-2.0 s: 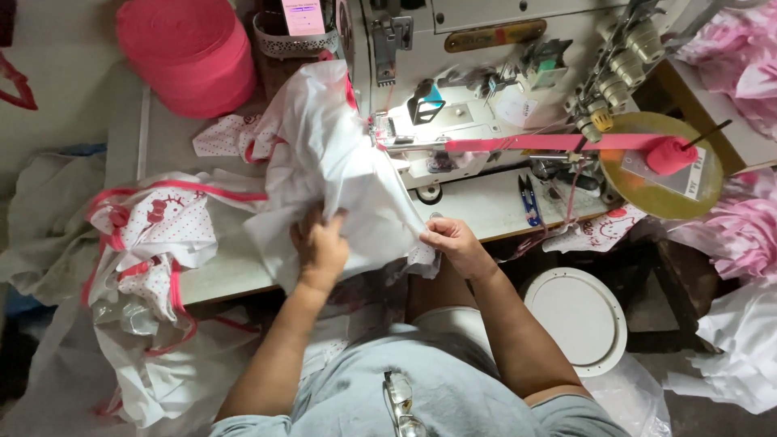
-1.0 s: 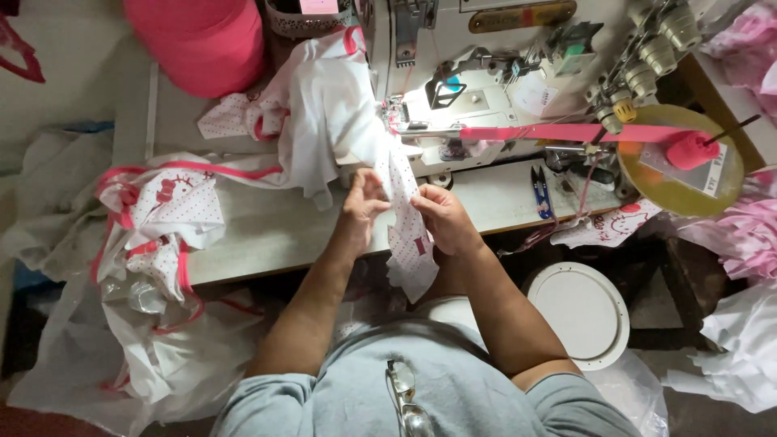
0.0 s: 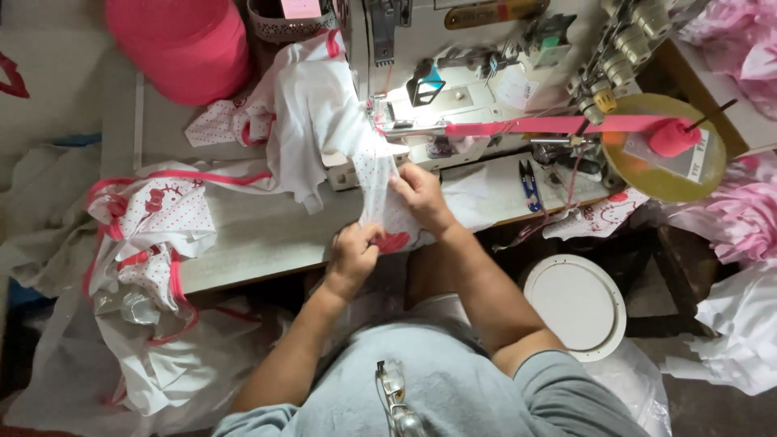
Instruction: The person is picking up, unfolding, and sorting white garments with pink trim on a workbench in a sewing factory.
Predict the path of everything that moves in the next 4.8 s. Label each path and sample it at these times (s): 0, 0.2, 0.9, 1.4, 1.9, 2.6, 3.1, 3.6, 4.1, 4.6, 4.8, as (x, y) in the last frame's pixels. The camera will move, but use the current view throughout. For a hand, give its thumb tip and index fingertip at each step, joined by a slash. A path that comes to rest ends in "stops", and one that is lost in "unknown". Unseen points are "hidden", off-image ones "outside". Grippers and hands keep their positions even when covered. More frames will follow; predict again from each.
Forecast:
white dotted garment with pink trim: (362, 158) (358, 162) (332, 155) (315, 112) (311, 105) (315, 183) (349, 221) (286, 205) (323, 182) (342, 182) (339, 171)
left hand: (371, 248)/(381, 238) (342, 245)/(361, 240) (313, 130)/(314, 126) (350, 134)/(351, 115) (349, 122)/(347, 100) (336, 190)/(328, 171) (371, 294)/(367, 290) (289, 269)/(299, 261) (367, 172)/(367, 148) (377, 166)/(372, 145) (379, 170)/(363, 144)
right hand: (395, 178)/(393, 180) (399, 196)/(396, 201) (401, 192)/(398, 197) (388, 174)/(383, 173) (385, 158)/(377, 149) (371, 197)/(352, 203) (460, 207)/(458, 203) (335, 257)/(333, 237) (385, 218)/(387, 224) (428, 198)/(428, 200) (422, 205)/(422, 205)

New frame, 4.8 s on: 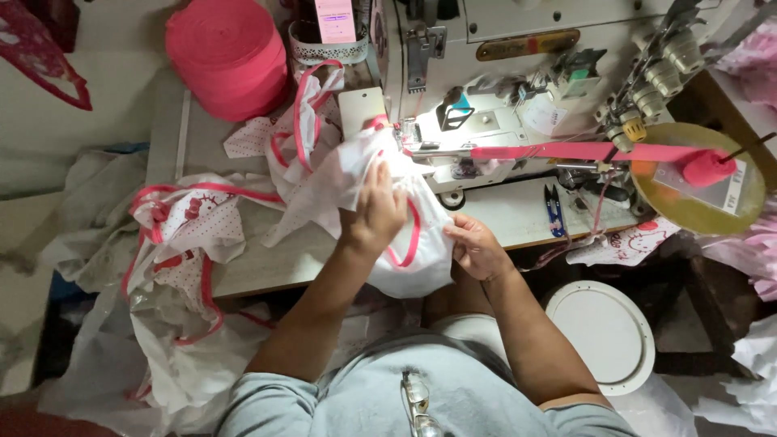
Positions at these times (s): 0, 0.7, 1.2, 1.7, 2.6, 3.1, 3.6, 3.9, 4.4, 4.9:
white dotted garment with pink trim: (364, 188) (369, 169) (359, 168) (347, 151) (342, 189) (295, 118) stops
white dotted garment with pink trim: hidden hidden hidden hidden hidden (330, 343) (309, 348) (305, 324) (341, 224) (308, 212)
left hand: (402, 189)/(389, 163) (389, 250)/(391, 236) (343, 207)/(364, 201) (348, 177)/(374, 173) (321, 182)/(334, 175) (306, 371)/(294, 358) (281, 349)/(281, 345) (256, 303)/(251, 299) (284, 217)/(281, 212) (355, 147)/(359, 145)
right hand: (443, 226)/(442, 227) (419, 215)/(418, 221) (417, 195)/(423, 180) (421, 190)/(412, 171) (411, 182)/(413, 157) (367, 312)/(365, 310) (333, 340)/(335, 330) (337, 317)/(339, 320) (312, 141)/(312, 136) (388, 219)/(385, 215)

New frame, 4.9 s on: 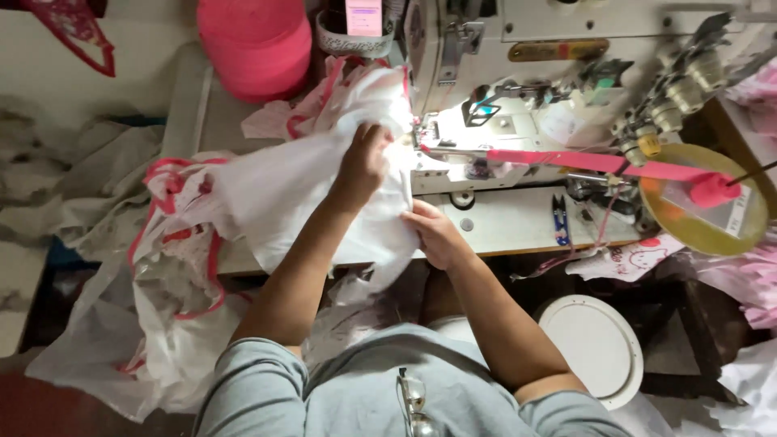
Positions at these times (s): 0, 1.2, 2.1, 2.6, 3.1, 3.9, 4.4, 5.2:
white dotted garment with pink trim: (322, 200) (349, 191) (365, 192) (387, 164) (387, 153) (395, 175) (389, 171) (377, 142)
left hand: (373, 141)/(377, 139) (393, 168)/(400, 167) (388, 207)/(392, 194) (371, 157)/(359, 133) (401, 235)/(404, 227) (386, 265)/(411, 256) (374, 261)/(388, 257) (365, 136)/(370, 128)
right hand: (399, 214)/(395, 210) (425, 231)/(418, 231) (445, 235)/(442, 243) (440, 229)/(437, 238) (418, 204)/(414, 198) (460, 251)/(459, 239) (430, 205)/(428, 212) (432, 209)/(430, 217)

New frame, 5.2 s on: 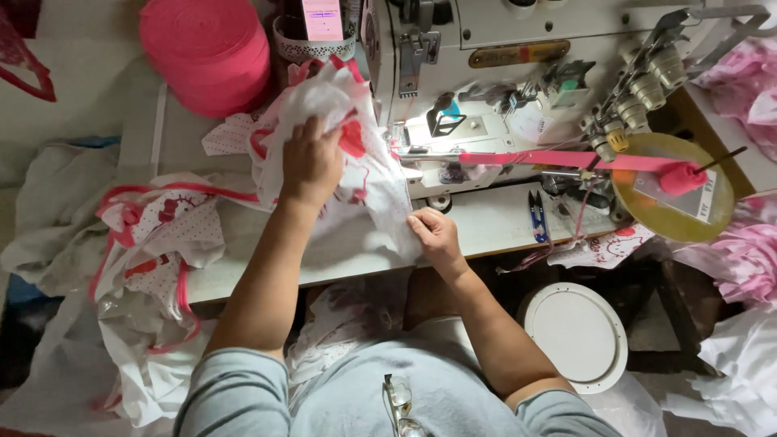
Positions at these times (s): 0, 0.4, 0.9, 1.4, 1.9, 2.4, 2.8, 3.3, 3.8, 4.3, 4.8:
white dotted garment with pink trim: (346, 152) (330, 134) (325, 117) (322, 186) (312, 202) (329, 230) (323, 218) (344, 209) (358, 208) (356, 199) (351, 189)
left hand: (333, 147)/(338, 138) (359, 150)/(369, 141) (333, 109)/(356, 91) (366, 236)/(370, 221) (375, 189)/(373, 148) (376, 270)/(370, 269) (364, 266)/(359, 255) (373, 185)/(376, 162) (374, 187)/(388, 179) (388, 188)/(379, 163) (373, 161)/(372, 140)
right hand: (409, 217)/(408, 224) (403, 196)/(407, 174) (395, 185)/(389, 166) (372, 243)/(359, 251) (350, 265)/(341, 264) (394, 239)/(386, 229) (349, 278)/(352, 254) (399, 237)/(398, 237) (443, 222)/(442, 225) (422, 223)/(421, 226) (408, 221)/(406, 227)

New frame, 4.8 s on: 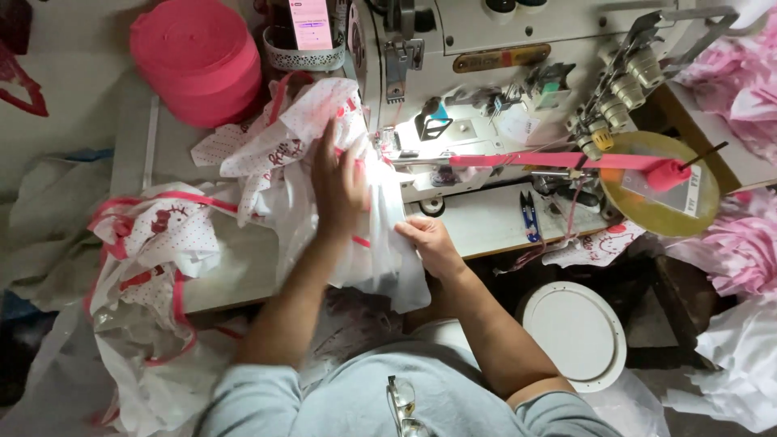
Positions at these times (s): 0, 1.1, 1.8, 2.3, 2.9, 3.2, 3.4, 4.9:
white dotted garment with pink trim: (340, 194) (340, 194) (327, 156) (257, 107) stops
white dotted garment with pink trim: hidden hidden hidden hidden (310, 359) (294, 356) (302, 344) (296, 215)
left hand: (362, 165)/(359, 145) (322, 226)/(338, 213) (312, 121)/(322, 114) (304, 219)/(302, 213) (290, 369)/(290, 357) (277, 353)/(275, 339) (271, 380)/(275, 354) (350, 153)/(354, 147)
right hand: (398, 225)/(396, 230) (408, 209)/(405, 190) (391, 179)/(385, 164) (395, 262)/(387, 248) (316, 338)/(309, 334) (293, 341)/(285, 332) (323, 304)/(309, 287) (386, 272)/(380, 273)

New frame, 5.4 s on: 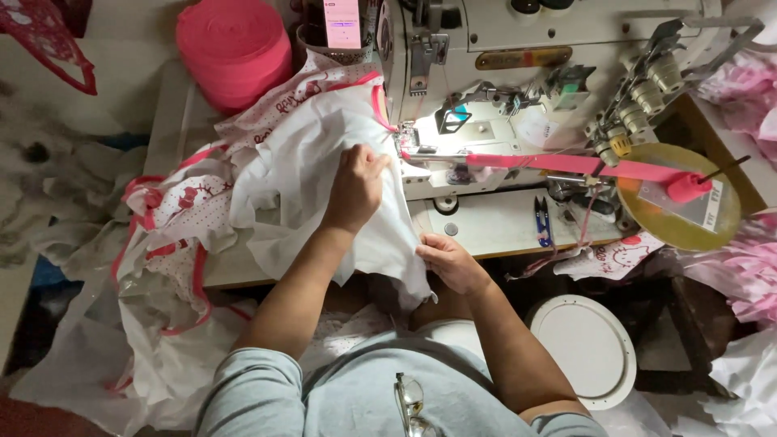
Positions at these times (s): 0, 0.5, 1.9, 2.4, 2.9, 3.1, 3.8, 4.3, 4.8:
white dotted garment with pink trim: (334, 200) (334, 201) (335, 196) (350, 177) (353, 161) (356, 163) (365, 168) (367, 173) (369, 181)
left hand: (379, 167)/(387, 168) (385, 184)/(396, 184) (390, 181)/(389, 163) (355, 192)/(340, 175) (356, 140)/(346, 114) (388, 220)/(398, 205) (390, 260)/(387, 256) (381, 266)/(399, 254) (354, 238)/(365, 227)
right hand: (415, 247)/(419, 254) (416, 259)/(420, 265) (432, 244)/(432, 252) (427, 244)/(426, 252) (414, 201)/(413, 209) (406, 196)/(405, 196) (425, 202)/(420, 194) (444, 193)/(440, 193) (422, 220)/(419, 228)

